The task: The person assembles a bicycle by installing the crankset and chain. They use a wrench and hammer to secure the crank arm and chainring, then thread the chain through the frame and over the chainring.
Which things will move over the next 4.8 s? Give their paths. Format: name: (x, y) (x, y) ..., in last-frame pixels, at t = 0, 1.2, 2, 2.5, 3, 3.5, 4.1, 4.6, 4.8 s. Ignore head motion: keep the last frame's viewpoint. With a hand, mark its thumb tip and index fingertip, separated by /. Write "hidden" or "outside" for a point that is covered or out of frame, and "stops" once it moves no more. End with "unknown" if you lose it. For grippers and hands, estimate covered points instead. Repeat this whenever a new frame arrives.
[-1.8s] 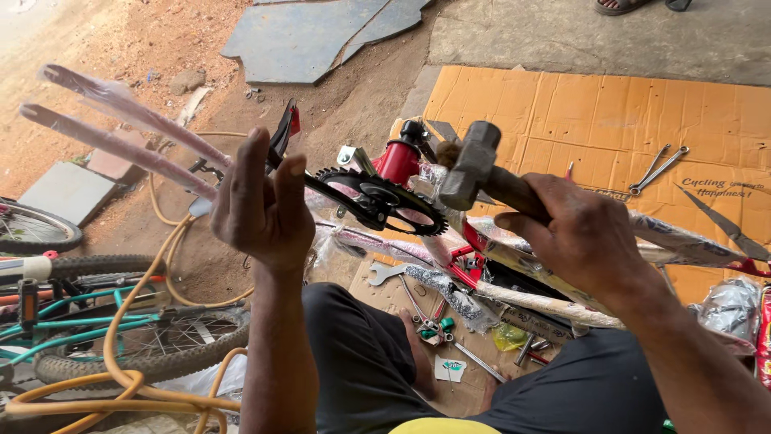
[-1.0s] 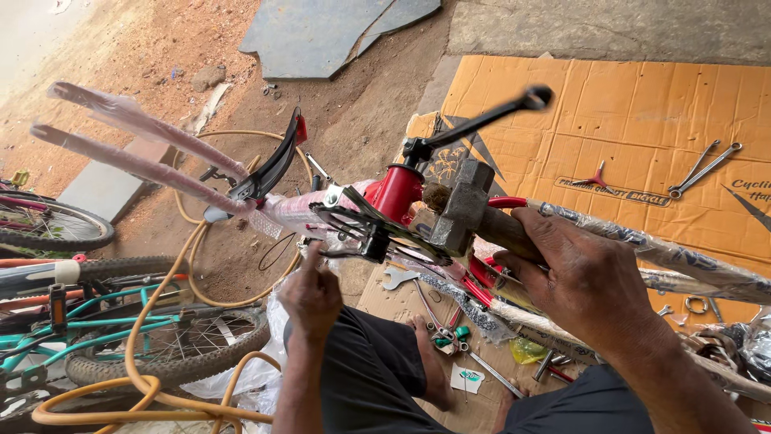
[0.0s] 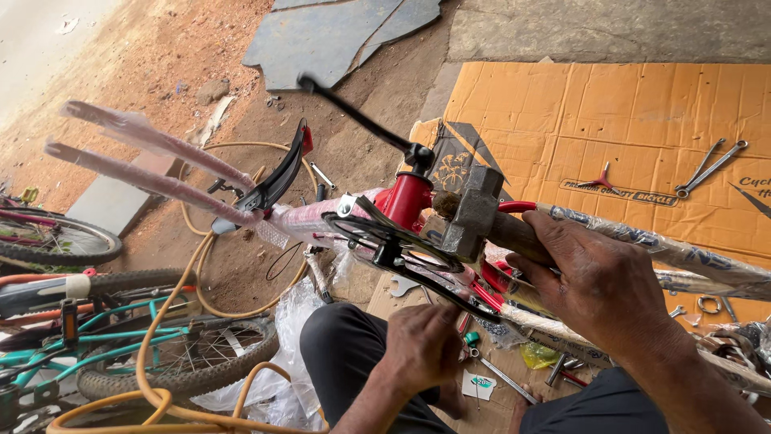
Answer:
hammer with wooden handle: (494, 224) (502, 220) (503, 221) (515, 201) (556, 186) (456, 348) hidden hidden hidden
black crankset with chainring: (393, 245) (390, 242) (392, 245) (386, 237) (388, 210) (333, 229) (325, 226) stops
left hand: (447, 326)/(458, 289) (312, 254)/(294, 230) (437, 288)/(439, 285) (392, 272)/(384, 266) (399, 259)/(394, 259) (386, 277)/(385, 267) (371, 314)/(401, 311) (364, 320)/(393, 316) (361, 315)/(385, 313)
right hand: (516, 266)/(528, 214) (519, 261)/(533, 210) (517, 260)/(532, 210) (531, 246)/(550, 181) (544, 265)/(569, 208) (443, 368)/(454, 363) (402, 360)/(396, 327) (406, 352)/(403, 331) (400, 357)/(395, 338)

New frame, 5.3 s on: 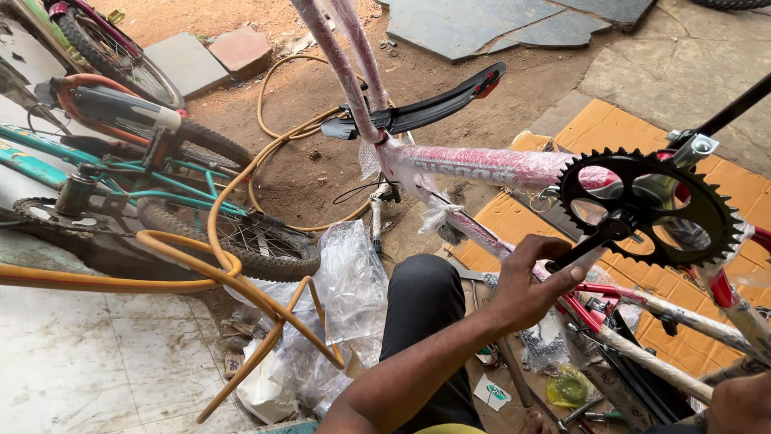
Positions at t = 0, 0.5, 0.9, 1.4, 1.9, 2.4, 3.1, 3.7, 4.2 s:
black crankset with chainring: (648, 210) (668, 154) (654, 167) (648, 184) (649, 196) (669, 188) (674, 184) (660, 182) (675, 177)
small silver nut: hidden hidden (684, 190) (661, 208) (684, 220) (679, 211) hidden hidden (692, 181)
left hand: (574, 269)/(560, 250) (707, 245)/(680, 269) (596, 208)/(605, 211) (560, 204)/(566, 201) (554, 213)/(564, 211) (585, 203)/(590, 188) (623, 149)/(618, 133) (592, 162)/(594, 140) (595, 166)/(598, 140)
right hand: (671, 365)/(685, 354) (739, 297)/(745, 288) (677, 211)/(685, 201) (664, 213)/(676, 216) (676, 230)/(691, 224) (674, 222)/(685, 215) (677, 192)/(690, 194) (657, 182)/(677, 189) (634, 232)/(653, 197)

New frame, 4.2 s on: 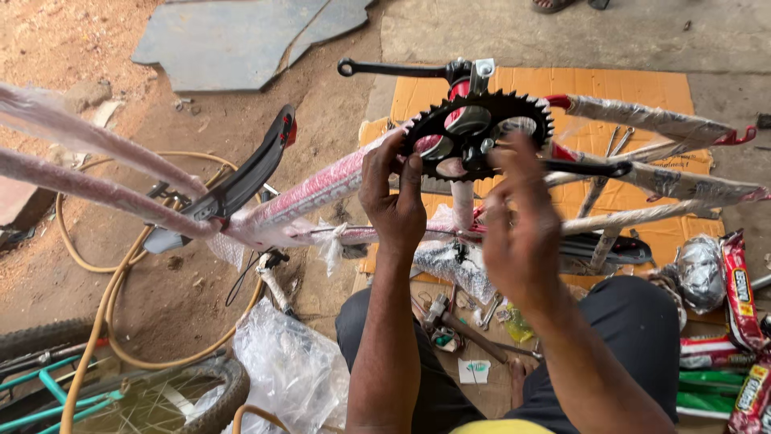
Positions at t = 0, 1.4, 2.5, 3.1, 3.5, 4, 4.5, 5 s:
black crankset with chainring: (475, 136) (451, 151) (452, 129) (461, 129) (466, 131) (484, 135) (471, 133) (459, 146)
small silver wrench: hidden hidden (520, 291) (505, 199) (498, 205) (504, 201) (510, 198) (505, 202)
left hand: (414, 164)/(400, 142) (543, 194)/(541, 187) (485, 205)/(499, 202) (489, 204)/(493, 198) (493, 205)/(494, 202) (499, 207)/(489, 206) (482, 202)/(478, 199) (458, 203)/(487, 210)
right hand: (477, 217)/(469, 183) (469, 303)/(474, 301) (514, 291)/(518, 284) (502, 209)/(509, 200) (498, 199)/(499, 189) (579, 88)/(569, 98) (526, 236)/(506, 221) (506, 225)/(506, 205)

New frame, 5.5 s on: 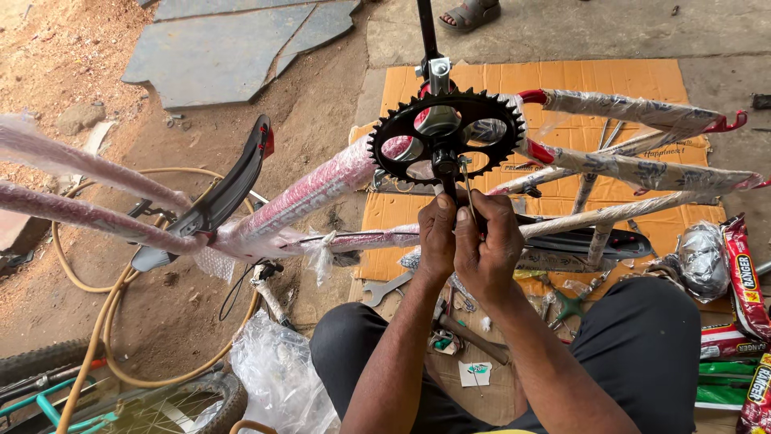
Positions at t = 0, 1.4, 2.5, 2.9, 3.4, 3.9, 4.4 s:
black crankset with chainring: (446, 137) (442, 142) (445, 138) (433, 122) (415, 110) stops
red bicycle frame in bubble wrap: (337, 176) (337, 176) (337, 176) (337, 176) (383, 166) (367, 171) (394, 177)
small silver wrench: (470, 199) (481, 227) (468, 188) (465, 220) (516, 275) hidden hidden
left hand: (442, 195)/(476, 203) (433, 209)/(463, 218) (435, 201)/(461, 210) (434, 200)/(468, 202) (549, 213)/(540, 198) (569, 205)/(558, 194) (577, 205)/(565, 191)
right hand: (464, 209)/(473, 197) (494, 212)/(456, 228) (481, 190)/(462, 207) (483, 236)/(467, 253) (514, 281)/(509, 284) (504, 312)/(499, 304) (641, 273)/(637, 260)

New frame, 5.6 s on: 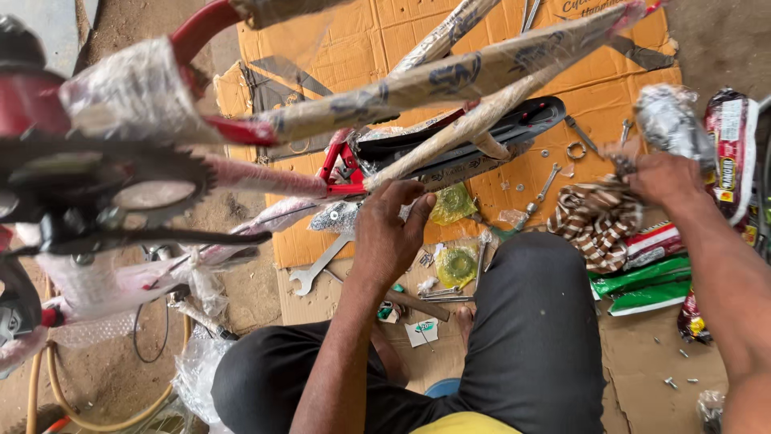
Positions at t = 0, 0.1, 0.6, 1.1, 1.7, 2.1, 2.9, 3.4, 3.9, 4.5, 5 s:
red bicycle frame in bubble wrap: (78, 268) (60, 281) outside stops
bicycle chain: (624, 163) (630, 162) (417, 256) (393, 284) (392, 259) (404, 259) (358, 270) (379, 250) (361, 250) (364, 256) (398, 253)
small clear plastic bag: (624, 159) (631, 156) (414, 255) (391, 283) (389, 259) (404, 255) (348, 267) (372, 262) (442, 221) (230, 393) (230, 393)
left hand: (431, 199)/(420, 192) (431, 206)/(419, 195) (418, 264)/(417, 240) (381, 292)/(360, 297) (407, 282)/(387, 299) (409, 294)/(400, 284) (308, 255)/(348, 232) (341, 247)/(359, 231) (317, 248)/(327, 229) (322, 250)/(339, 229) (362, 255)/(382, 235)
right hand: (628, 177)/(639, 170) (629, 174)/(650, 169) (432, 281)/(413, 246) (391, 313)/(379, 273) (394, 267)/(395, 258) (381, 259)/(388, 240) (388, 278)/(387, 258) (400, 279)/(408, 278) (509, 216)/(515, 225) (383, 256)/(388, 237) (419, 232)/(424, 219)

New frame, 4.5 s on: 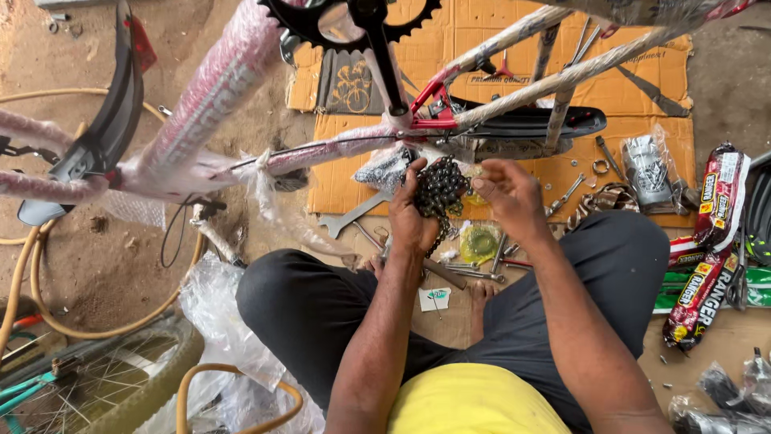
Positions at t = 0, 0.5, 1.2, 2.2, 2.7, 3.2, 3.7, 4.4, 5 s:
bicycle chain: (440, 189) (472, 190) (530, 154) (485, 172) (527, 189) (530, 185) (567, 136) (548, 176) (548, 169)
left hand: (406, 175)/(422, 163) (442, 185)/(455, 177) (452, 205)/(453, 204) (307, 172)/(316, 175) (322, 180)/(328, 184) (514, 203)/(505, 162) (395, 189)/(387, 197) (345, 155)/(366, 165) (365, 178)/(369, 166)
right hand: (468, 182)/(470, 172) (501, 169)/(502, 164) (590, 99)/(580, 88) (639, 103)/(648, 91) (676, 99)/(664, 103) (559, 163)/(553, 136) (758, 69)/(765, 70) (757, 91)/(753, 87) (764, 86)/(742, 87)

